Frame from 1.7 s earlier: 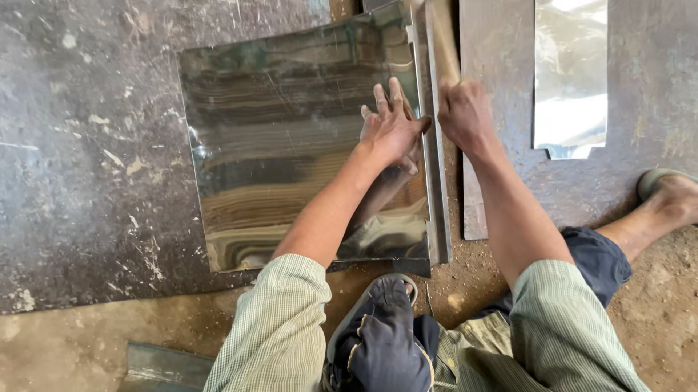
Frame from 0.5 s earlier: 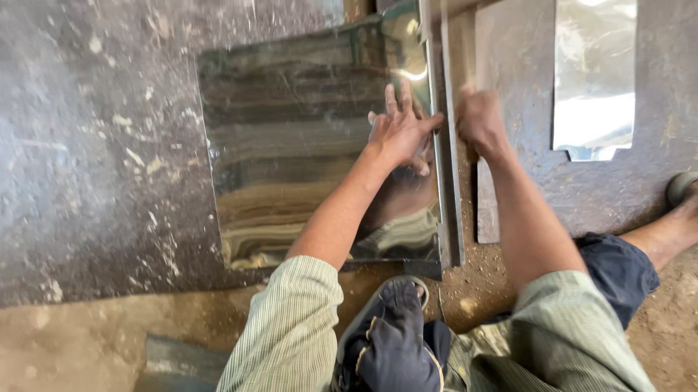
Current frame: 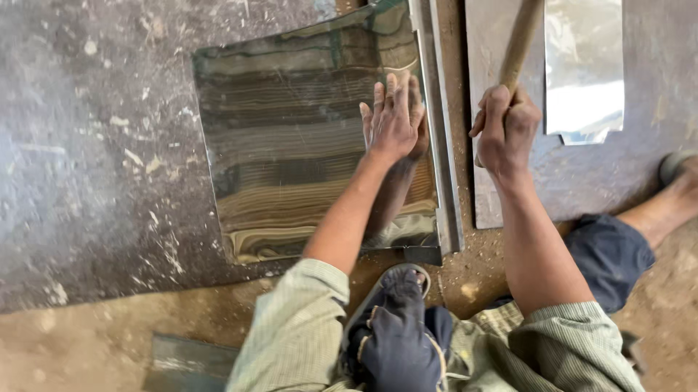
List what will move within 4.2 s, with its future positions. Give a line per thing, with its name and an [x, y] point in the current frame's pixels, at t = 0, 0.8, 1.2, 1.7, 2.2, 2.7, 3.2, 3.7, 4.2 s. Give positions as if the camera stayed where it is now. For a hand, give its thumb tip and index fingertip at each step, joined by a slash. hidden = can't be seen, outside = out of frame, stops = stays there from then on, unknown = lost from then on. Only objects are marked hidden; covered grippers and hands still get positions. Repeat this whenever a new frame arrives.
large shiny metal sheet: [316, 142] [321, 139] [317, 142] [320, 137] [324, 133] [325, 136] [328, 138] [328, 131] [323, 132]
wooden block-head mallet: [526, 27] [488, 120] [498, 192] [519, 237] [572, 212] [588, 148] [527, 76] [473, 60] [531, 72]
left hand: [425, 108]/[407, 69] [401, 107]/[389, 84] [395, 114]/[389, 89] unknown
right hand: [498, 88]/[482, 121] [477, 199]/[472, 222] [491, 248]/[486, 269] [486, 289]/[486, 301] [504, 265]/[492, 286] [501, 204]/[482, 223] [494, 155]/[478, 180] [495, 113]/[479, 141] [501, 101]/[484, 128]

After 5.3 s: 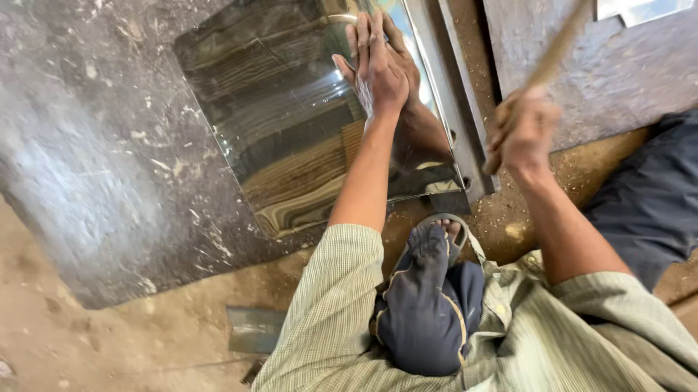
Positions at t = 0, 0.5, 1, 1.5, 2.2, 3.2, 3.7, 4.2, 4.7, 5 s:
large shiny metal sheet: [316, 98] [319, 100] [325, 100] [323, 100] hidden [332, 116] [395, 93] hidden [380, 126] [349, 105]
wooden block-head mallet: [567, 33] [595, 69] [574, 78] [519, 120] [549, 133] [557, 125] stops
right hand: [520, 97]/[505, 120] [522, 140]/[513, 159] [523, 166]/[511, 188] [519, 196]/[512, 219] [522, 213]/[510, 231] [559, 195]/[578, 191] [499, 197]/[557, 139] outside [473, 220]/[473, 206] [502, 181]/[507, 164]

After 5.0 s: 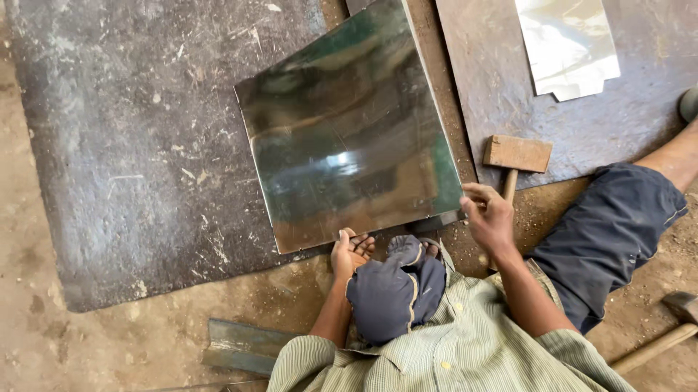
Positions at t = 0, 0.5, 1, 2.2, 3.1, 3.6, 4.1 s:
large shiny metal sheet: [349, 133] [331, 122] [322, 132] hidden hidden hidden hidden
wooden block-head mallet: [514, 170] [514, 170] [514, 170] [481, 190] [610, 258] [490, 205] [495, 202]
left hand: [340, 230]/[351, 234] [349, 224]/[359, 230] [420, 138]/[425, 108] unknown
right hand: [466, 198]/[470, 185] [435, 181]/[438, 180] [448, 187]/[452, 180] [486, 246]/[488, 265] [498, 265]/[492, 274] [497, 262]/[491, 282] [503, 255]/[497, 280]

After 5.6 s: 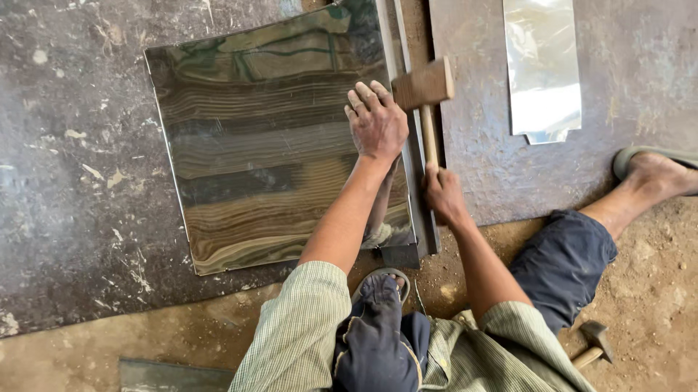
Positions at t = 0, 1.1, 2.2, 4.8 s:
wooden block-head mallet: [425, 103] [429, 24] [487, 0] [450, 236]
right hand: [430, 161]/[426, 185] [439, 104]/[437, 126] [451, 50]/[439, 83] [465, 297]/[459, 316]

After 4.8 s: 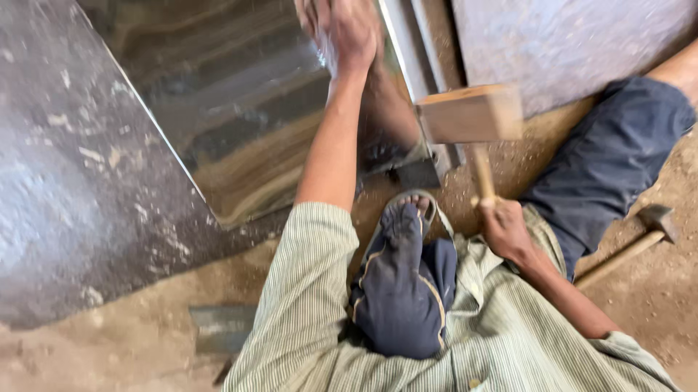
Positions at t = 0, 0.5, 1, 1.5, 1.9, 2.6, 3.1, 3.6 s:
large shiny metal sheet: hidden [254, 61] [256, 69] [263, 59] [257, 59] [259, 63] [257, 67] [257, 75]
wooden block-head mallet: [474, 133] [493, 53] outside outside outside outside outside outside
right hand: [497, 199]/[492, 220] [482, 144]/[473, 167] [480, 59]/[462, 90] outside/[451, 25] outside outside outside/[453, 20] [475, 31]/[468, 57]

